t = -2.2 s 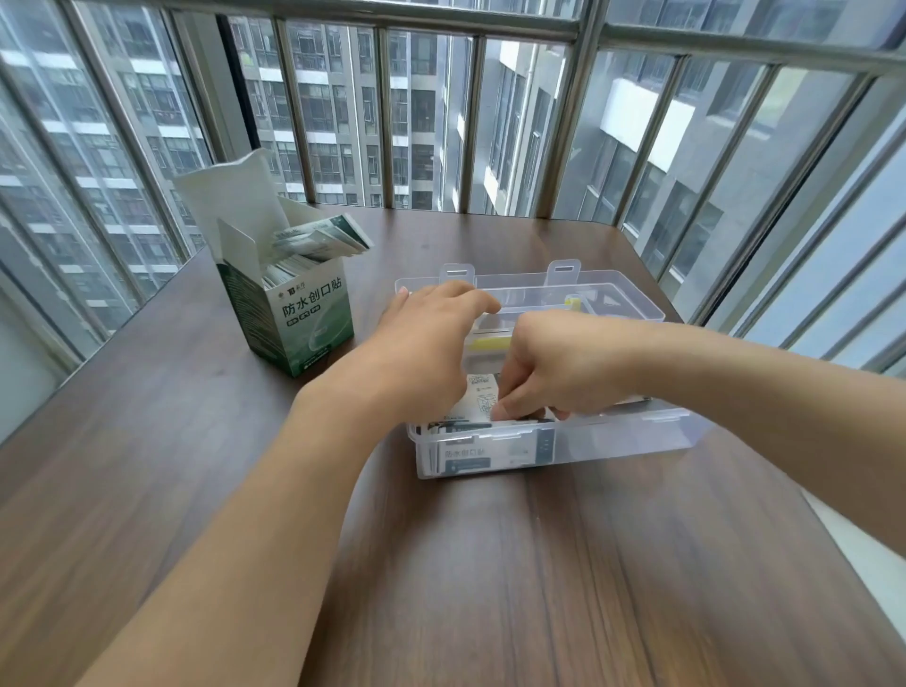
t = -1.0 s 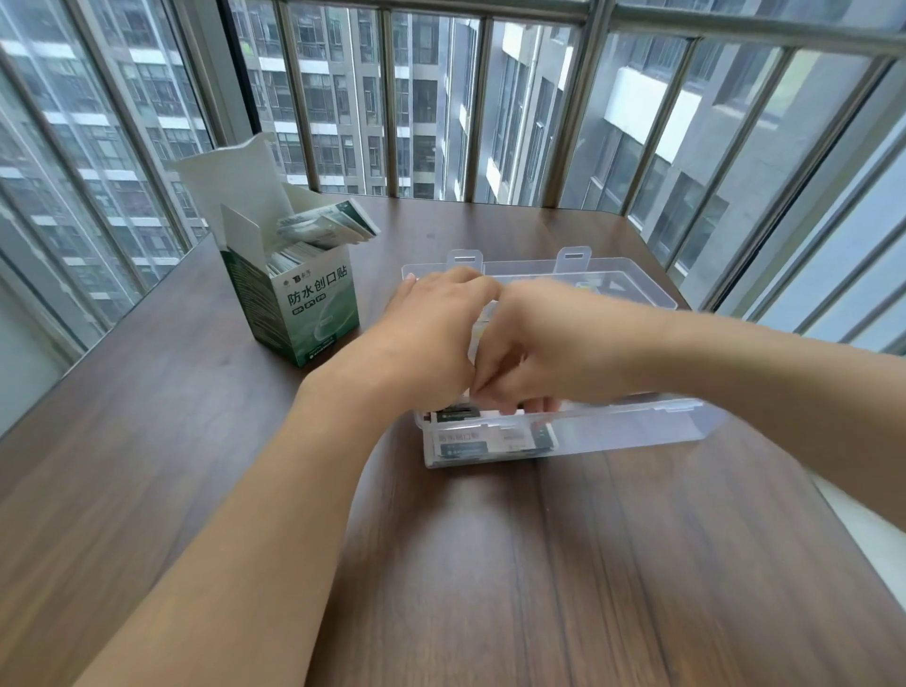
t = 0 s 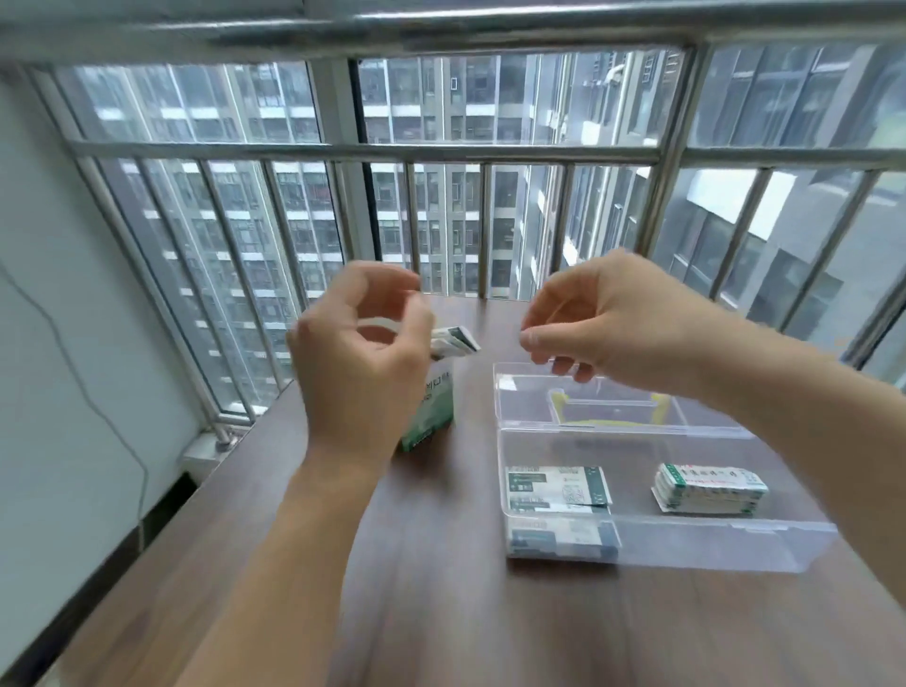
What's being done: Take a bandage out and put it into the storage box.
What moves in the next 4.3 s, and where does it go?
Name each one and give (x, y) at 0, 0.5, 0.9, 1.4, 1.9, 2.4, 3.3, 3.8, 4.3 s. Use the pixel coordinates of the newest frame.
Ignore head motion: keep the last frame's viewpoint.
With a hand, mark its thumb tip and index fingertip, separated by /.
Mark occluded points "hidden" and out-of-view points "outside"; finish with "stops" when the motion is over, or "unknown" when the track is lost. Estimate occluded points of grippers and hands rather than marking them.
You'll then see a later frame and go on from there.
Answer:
green and white bandage carton: (425, 404) (410, 383) (408, 377) (413, 377) (406, 374) (403, 373) (419, 378) stops
bunch of wrapped bandages: (447, 343) (433, 332) (412, 331) (418, 325) (424, 319) (429, 314) (677, 404) (631, 426) (598, 401)
left hand: (421, 293)/(417, 279) (444, 410)/(356, 329) (443, 411)/(368, 329) (449, 413)/(400, 329) (443, 413)/(392, 327) (440, 404)/(373, 325) (669, 287)/(654, 311) (632, 375)/(660, 436) (618, 367)/(648, 408)
right hand: (523, 342)/(527, 348) (434, 338)/(459, 343) (434, 312)/(439, 333) (429, 362)/(430, 379) (439, 365)/(430, 367) (413, 344)/(417, 347) (671, 420)/(659, 408) (621, 422)/(626, 430) (608, 394)/(631, 350)

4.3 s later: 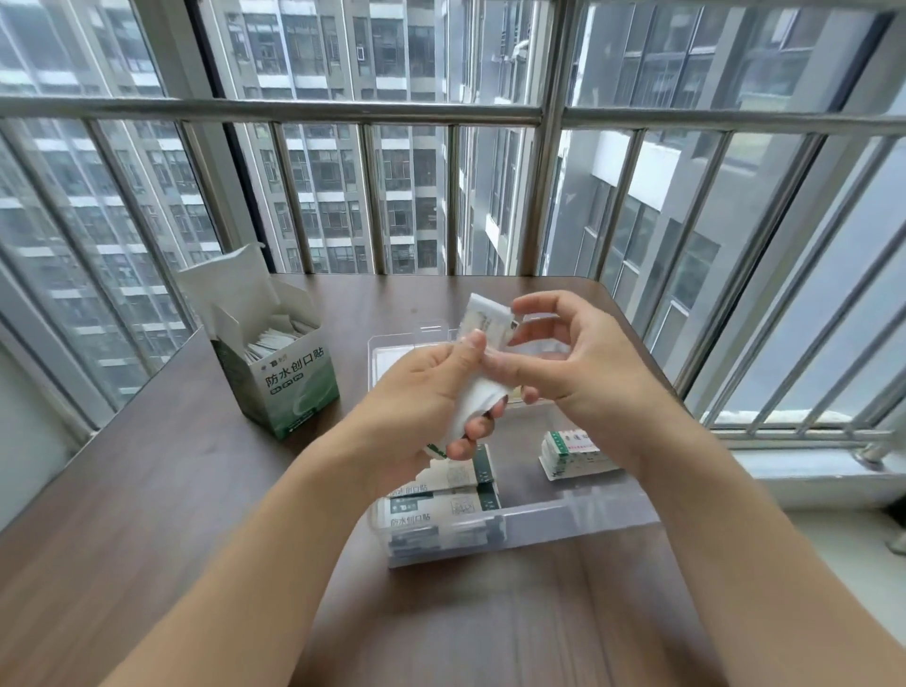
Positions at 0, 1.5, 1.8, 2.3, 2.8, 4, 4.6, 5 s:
bunch of wrapped bandages: (474, 371) (446, 347) (447, 339) (434, 327) (453, 336) (491, 368) (471, 379) (455, 346)
small green-edged bandage: hidden (512, 334) (498, 347) (486, 347) (485, 351) (587, 426) (558, 437) (558, 437)
left hand: (491, 333)/(523, 374) (465, 315)/(485, 345) (495, 336)/(485, 353) (481, 337)/(478, 323) (516, 360)/(499, 345) (544, 376)/(524, 389) (466, 338)/(513, 366) (479, 345)/(497, 339)
right hand: (481, 363)/(507, 314) (526, 324)/(514, 320) (515, 375)/(501, 349) (485, 395)/(508, 375) (485, 393)/(485, 293) (593, 442)/(588, 441) (553, 400)/(555, 365) (471, 390)/(492, 334)

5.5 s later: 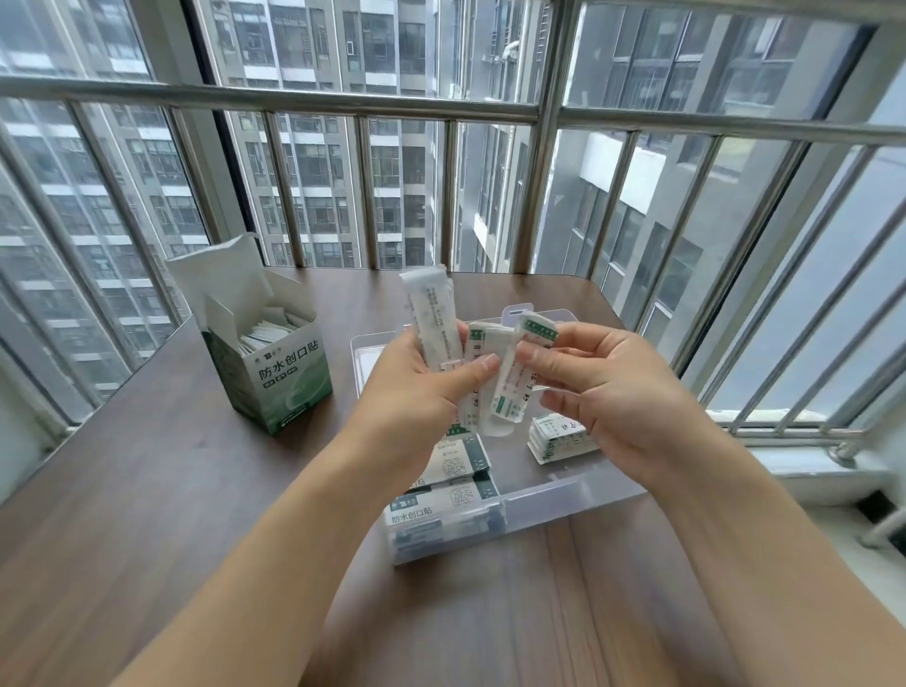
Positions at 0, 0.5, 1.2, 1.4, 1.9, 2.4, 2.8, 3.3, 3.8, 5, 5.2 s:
bunch of wrapped bandages: (439, 333) (428, 327) (409, 320) (403, 316) (401, 315) (434, 319) (462, 324) (461, 338) (462, 332) (490, 353) (498, 355)
bunch of small green-edged bandages: (512, 373) (501, 377) (488, 379) (487, 377) (497, 367) (516, 383) (523, 377) (528, 377) (528, 375) (539, 410) (535, 423)
left hand: (493, 363)/(485, 344) (480, 336)/(494, 339) (439, 312)/(463, 332) (440, 307)/(464, 327) (428, 302)/(458, 317) (498, 325)/(488, 340) (498, 330)/(489, 368) (527, 372)/(522, 371) (516, 351)/(517, 375) (521, 393)/(533, 398) (537, 399)/(542, 401)
right hand: (520, 355)/(514, 347) (498, 365)/(504, 360) (480, 364)/(475, 357) (481, 365)/(472, 355) (503, 361)/(479, 354) (515, 370)/(500, 361) (522, 368)/(509, 364) (532, 361)/(532, 350) (544, 353)/(538, 346) (525, 386)/(531, 324) (519, 373)/(530, 315)

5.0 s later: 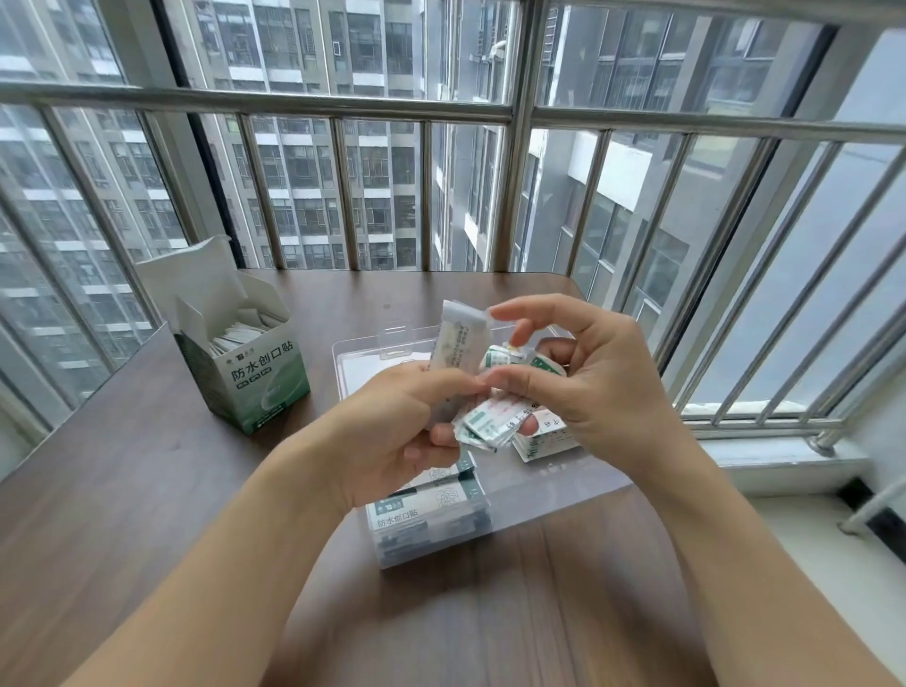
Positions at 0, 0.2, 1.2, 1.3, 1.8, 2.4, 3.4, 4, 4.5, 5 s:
bunch of wrapped bandages: (457, 350) (463, 351) (448, 330) (440, 328) (419, 326) (429, 349) (406, 333) (432, 326) stops
bunch of small green-edged bandages: (503, 404) (500, 417) (486, 383) (484, 387) (457, 376) (490, 368) (517, 375) (539, 459) (555, 443) (565, 453)
left hand: (487, 388)/(500, 392) (500, 393)/(509, 396) (478, 325)/(497, 381) (466, 313)/(491, 389) (405, 285)/(463, 383) (497, 337)/(506, 355) (490, 325)/(468, 368) (469, 317)/(468, 391) stops
right hand: (489, 381)/(495, 320) (484, 369)/(495, 312) (471, 393)/(462, 359) (472, 402)/(459, 374) (444, 403)/(452, 370) (468, 389)/(486, 376) (503, 404)/(481, 379) (539, 454)/(505, 472) (555, 477)/(514, 468) (601, 444)/(612, 431)

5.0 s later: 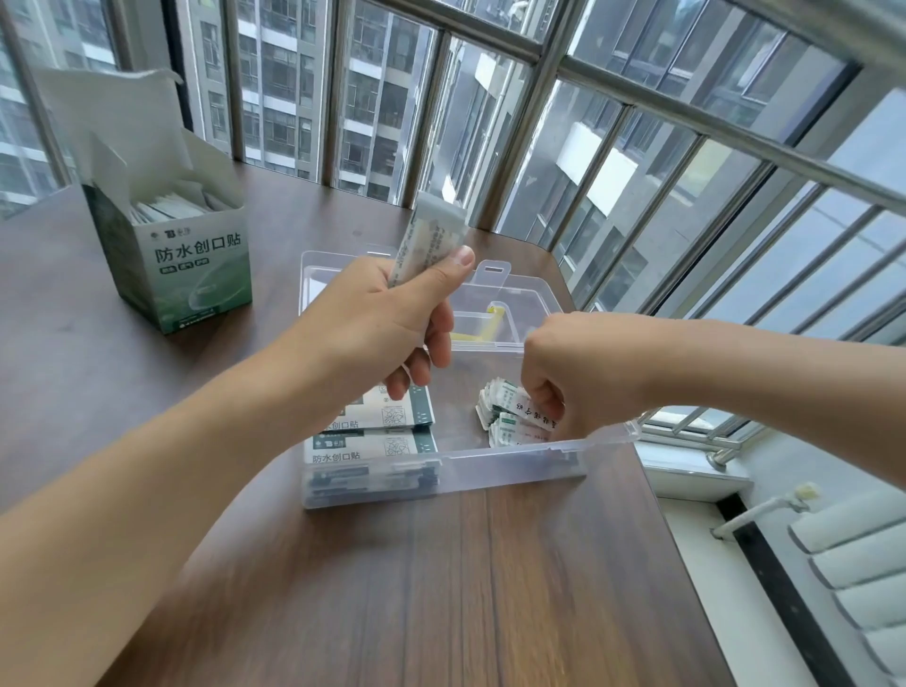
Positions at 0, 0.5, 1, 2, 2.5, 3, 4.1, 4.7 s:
bunch of wrapped bandages: (428, 246) (429, 245) (430, 245) (431, 245) (431, 245) (436, 297) (404, 265) (431, 289)
bunch of small green-edged bandages: (525, 422) (533, 431) (530, 431) (534, 430) (539, 439) stops
left hand: (477, 250)/(451, 330) (477, 250)/(450, 331) (479, 250)/(452, 331) (480, 252)/(454, 331) (481, 254)/(454, 334) (443, 253)/(481, 308) (443, 261)/(462, 280) (429, 276)/(483, 297)
right hand: (563, 420)/(579, 409) (532, 411)/(548, 404) (544, 415)/(546, 415) (556, 430)/(553, 411) (557, 448)/(576, 409) (465, 251)/(472, 227) (532, 262)/(508, 260) (455, 320)/(465, 294)

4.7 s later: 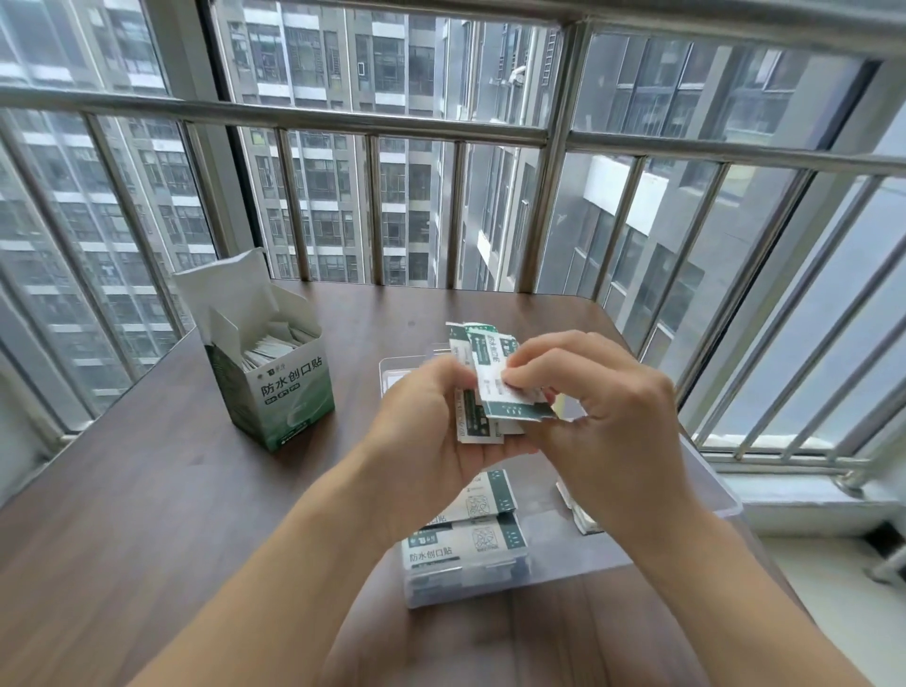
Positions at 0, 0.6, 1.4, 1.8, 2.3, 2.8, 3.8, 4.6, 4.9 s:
bunch of wrapped bandages: (488, 382) (516, 406) (481, 380) (466, 370) (504, 402) (482, 386) (483, 395) (497, 399) (497, 399)
pair of small green-edged bandages: hidden hidden (544, 371) (566, 362) (559, 398) (543, 397) (563, 396) (611, 499) (600, 497)
left hand: (485, 373)/(537, 380) (548, 393)/(568, 420) (532, 358)/(547, 387) (539, 380)/(508, 371) (589, 460)/(552, 425) (551, 391)/(568, 399) (553, 377)/(570, 406) (571, 398)/(555, 422) (573, 398)/(555, 424)
right hand: (515, 406)/(520, 384) (514, 332)/(514, 346) (575, 343)/(564, 338) (619, 349)/(611, 335) (582, 385)/(573, 374) (566, 373)/(560, 339) (583, 447)/(583, 416) (647, 500)/(658, 490) (638, 494)/(647, 491)

